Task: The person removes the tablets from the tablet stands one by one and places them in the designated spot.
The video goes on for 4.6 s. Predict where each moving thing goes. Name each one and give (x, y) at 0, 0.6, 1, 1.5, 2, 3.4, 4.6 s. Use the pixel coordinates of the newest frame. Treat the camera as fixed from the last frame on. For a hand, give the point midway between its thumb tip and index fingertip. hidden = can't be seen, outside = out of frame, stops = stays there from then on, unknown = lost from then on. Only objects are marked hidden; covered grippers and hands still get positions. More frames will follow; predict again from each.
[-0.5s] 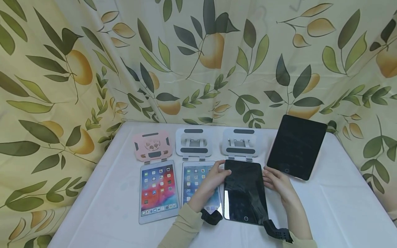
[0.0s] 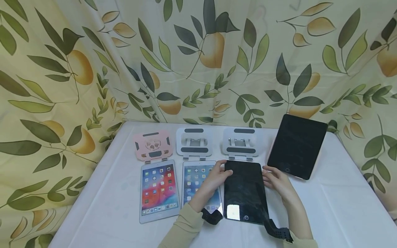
left hand: (236, 165) (237, 164) (245, 165) (259, 159) (274, 148) (289, 123) (289, 120)
right hand: (270, 169) (270, 168) (273, 165) (288, 161) (311, 154) (334, 135) (335, 134)

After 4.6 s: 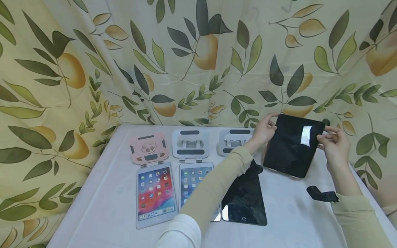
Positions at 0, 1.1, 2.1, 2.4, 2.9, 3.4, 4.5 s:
black tablet: (294, 146) (301, 166) (295, 198) (294, 203) (296, 208) (294, 210) (291, 210)
left hand: (284, 120) (286, 140) (281, 169) (279, 172) (279, 179) (279, 182) (285, 186)
right hand: (328, 133) (335, 148) (326, 176) (323, 181) (322, 187) stops

